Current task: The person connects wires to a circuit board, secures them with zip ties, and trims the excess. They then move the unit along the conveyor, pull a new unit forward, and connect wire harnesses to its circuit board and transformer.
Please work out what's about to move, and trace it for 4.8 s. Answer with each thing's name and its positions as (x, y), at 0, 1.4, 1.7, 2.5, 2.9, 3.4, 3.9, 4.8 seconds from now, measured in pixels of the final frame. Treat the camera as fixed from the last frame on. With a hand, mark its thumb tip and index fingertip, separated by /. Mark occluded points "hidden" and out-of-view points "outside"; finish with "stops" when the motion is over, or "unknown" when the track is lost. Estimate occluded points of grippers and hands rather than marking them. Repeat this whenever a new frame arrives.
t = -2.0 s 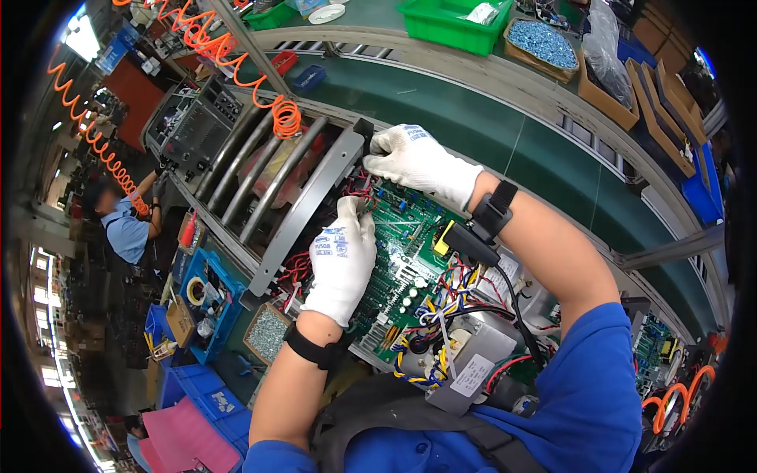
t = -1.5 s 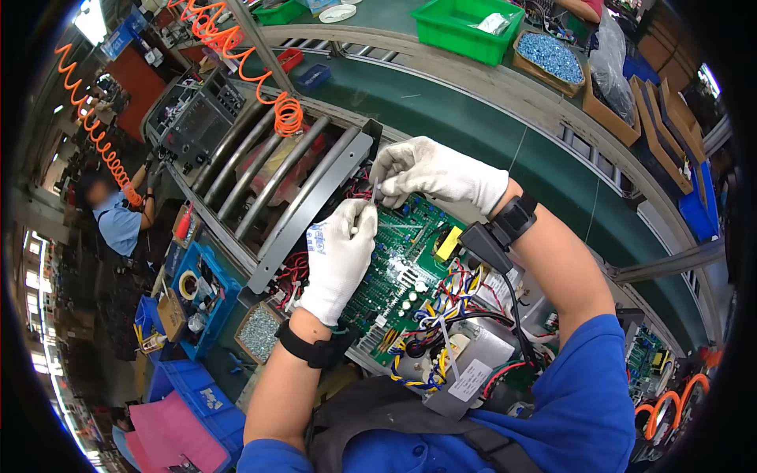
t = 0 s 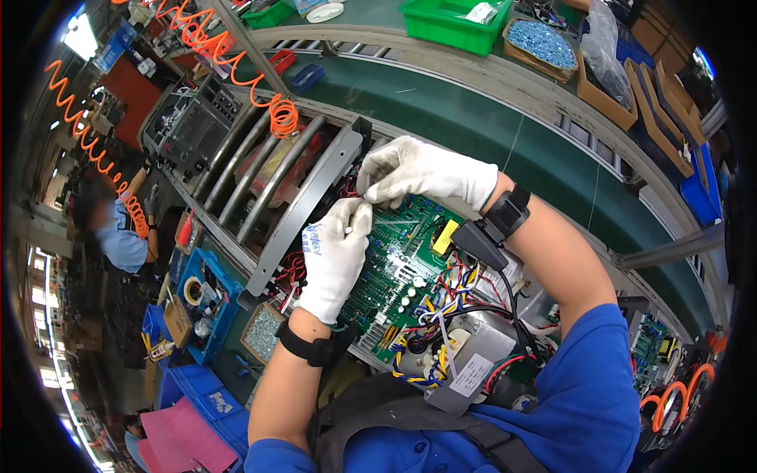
metal power unit chassis with circuit board: (444, 302) (444, 302) (444, 302) (433, 286) (442, 361) (426, 320) stops
white zip tie: (364, 201) (75, 397) hidden hidden hidden hidden hidden hidden
right hand: (369, 198)/(369, 197) (184, 404)/(206, 386) unknown

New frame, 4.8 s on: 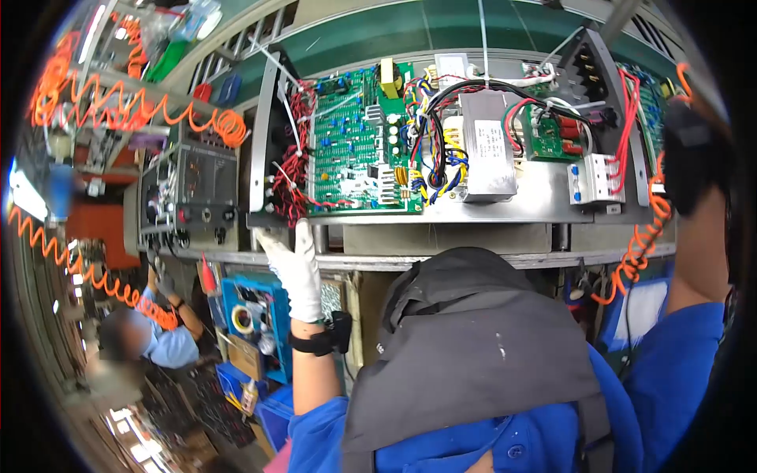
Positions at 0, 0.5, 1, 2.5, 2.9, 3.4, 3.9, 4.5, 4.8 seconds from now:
metal power unit chassis with circuit board: (444, 148) (439, 140) (426, 145) (377, 148) stops
metal power unit chassis with circuit board: (656, 118) (656, 118) (656, 118) (688, 160) (658, 144) (607, 134) (590, 141) (496, 114) (493, 113)
left hand: (302, 224)/(254, 217) (285, 208)/(277, 195) (275, 232)/(257, 226) (600, 215)/(605, 201) (560, 216)/(566, 194) (511, 218)/(508, 199) (476, 198)/(468, 193) (460, 197)/(449, 199) (458, 197)/(447, 197)

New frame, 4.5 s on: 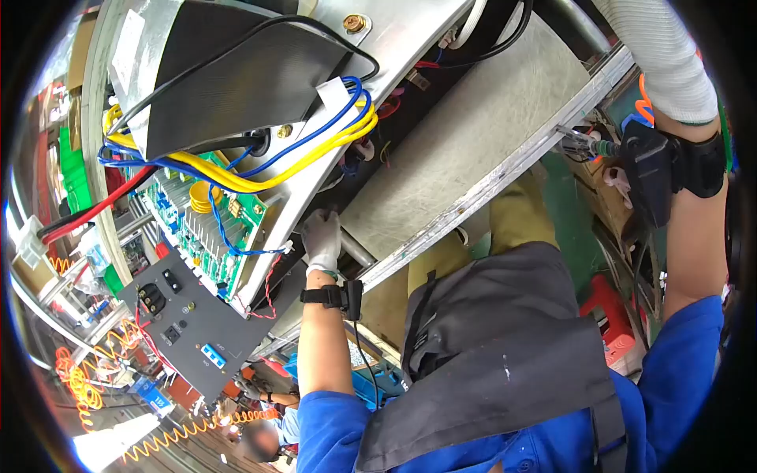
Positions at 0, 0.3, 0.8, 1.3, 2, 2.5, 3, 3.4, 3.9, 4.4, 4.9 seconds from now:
metal power unit chassis with circuit board: (254, 130) (255, 127) (260, 128) (271, 106) (264, 122) stops
left hand: (335, 213)/(332, 219) (336, 211)/(332, 215) (336, 202)/(330, 203) (376, 199)/(357, 182) (445, 195)/(442, 187) (459, 197)/(457, 191) (446, 221)/(446, 219) (414, 233)/(427, 231) (433, 168)/(443, 170) (432, 187)/(430, 180) (433, 189)/(430, 183)

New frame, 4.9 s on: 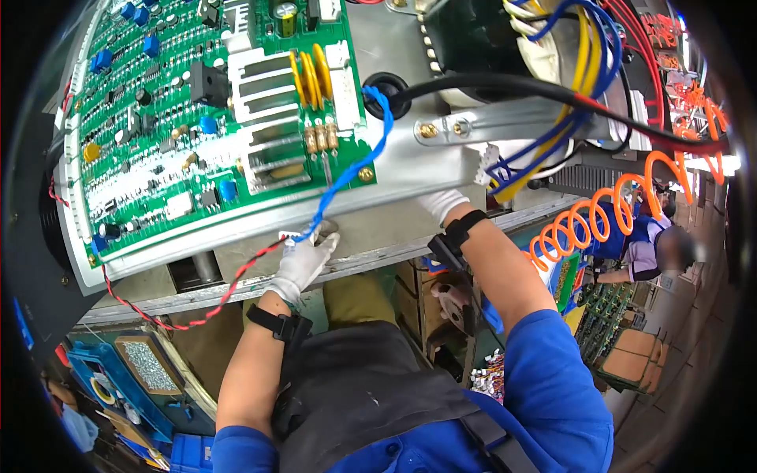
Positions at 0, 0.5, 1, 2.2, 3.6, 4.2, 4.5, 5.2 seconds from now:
white sleeved cable: (556, 168) (556, 168) (575, 198) hidden (611, 73) (613, 71) (616, 72) (610, 76)
red and green wires with white connector: hidden (574, 37) (574, 37) outside outside outside outside outside
left hand: (334, 238)/(328, 231) (362, 237)/(354, 220) (537, 247)/(518, 227) unknown
right hand: (399, 178)/(399, 167) (391, 168)/(387, 161) (569, 221)/(563, 191) unknown

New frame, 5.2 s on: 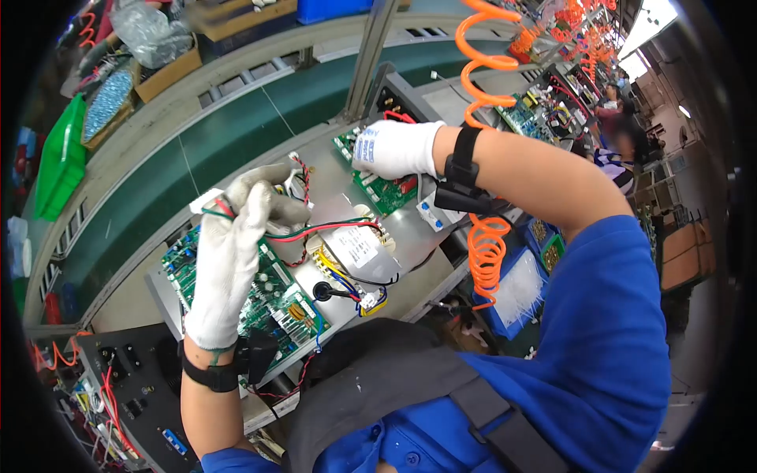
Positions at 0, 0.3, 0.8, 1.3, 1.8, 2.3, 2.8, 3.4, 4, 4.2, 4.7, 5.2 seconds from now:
red and green wires with white connector: (296, 235) (327, 177) (335, 155) (351, 189) (398, 198) (399, 199) (400, 202) (400, 201) (368, 191) (381, 191) stops
yellow and blue wire bundle: (352, 290) (352, 290) (352, 290) (352, 290) (352, 290) (352, 290) (352, 290) (352, 290) (352, 290) (352, 290) (393, 283) (408, 257)
red and black cable with white connector: (351, 297) (351, 297) (351, 297) (351, 297) (351, 297) (351, 297) (351, 297) (351, 297) (299, 301) (279, 302) (300, 337) (272, 340)
left hand: (268, 178)/(286, 176) (355, 185)/(348, 202) (352, 150)/(350, 176) (287, 161)/(269, 99) (195, 242)/(200, 222) (212, 332)/(207, 310) (212, 332)/(209, 311) (210, 332)/(206, 310) (375, 324)/(362, 273) (269, 297)/(283, 298) (279, 362)/(288, 365) (242, 366)/(247, 346)
right hand: (379, 170)/(371, 167) (337, 152)/(283, 127) (368, 161)/(342, 105) (292, 119)/(293, 162) (380, 176)/(374, 170) (375, 177)/(372, 168) (381, 173)/(373, 167) (374, 174)/(369, 170) (362, 172)/(355, 161) (447, 276)/(425, 247) (437, 315)/(437, 303) (491, 257)/(470, 205)

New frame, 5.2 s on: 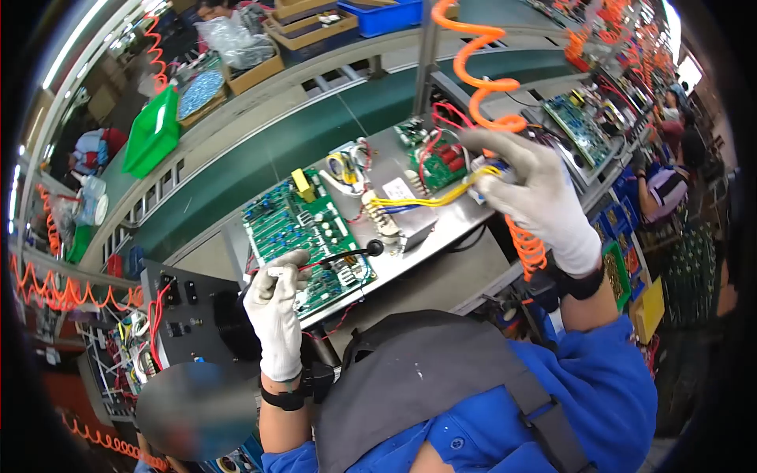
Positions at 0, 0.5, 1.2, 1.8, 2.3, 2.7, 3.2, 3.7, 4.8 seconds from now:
yellow and blue wire bundle: (438, 199) (420, 235) (409, 217) (403, 207) (403, 207) (403, 207) (403, 207) (403, 207) hidden
red and black cable with white connector: (319, 261) (344, 248) (358, 234) (321, 233) (367, 216) (364, 217) stops
thin twisted red and blue wire: (355, 305) (355, 305) (336, 310) (302, 218) (301, 264) (311, 267) (330, 274) (317, 253) (379, 259)
left hand: (289, 266)/(298, 258) (343, 252)/(334, 233) (318, 309)/(335, 317) (296, 219)/(303, 215) (256, 267)/(257, 253) (263, 269)/(267, 254) (284, 272)/(282, 265) (292, 273)/(292, 275) (275, 290)/(263, 271)
right hand: (489, 177)/(469, 138) (404, 249)/(380, 206) (358, 227)/(349, 225) (312, 227)/(315, 230) (339, 202)/(339, 196) (340, 203)/(338, 198) (335, 203)/(333, 197) (318, 201)/(313, 196) (333, 208)/(348, 202)

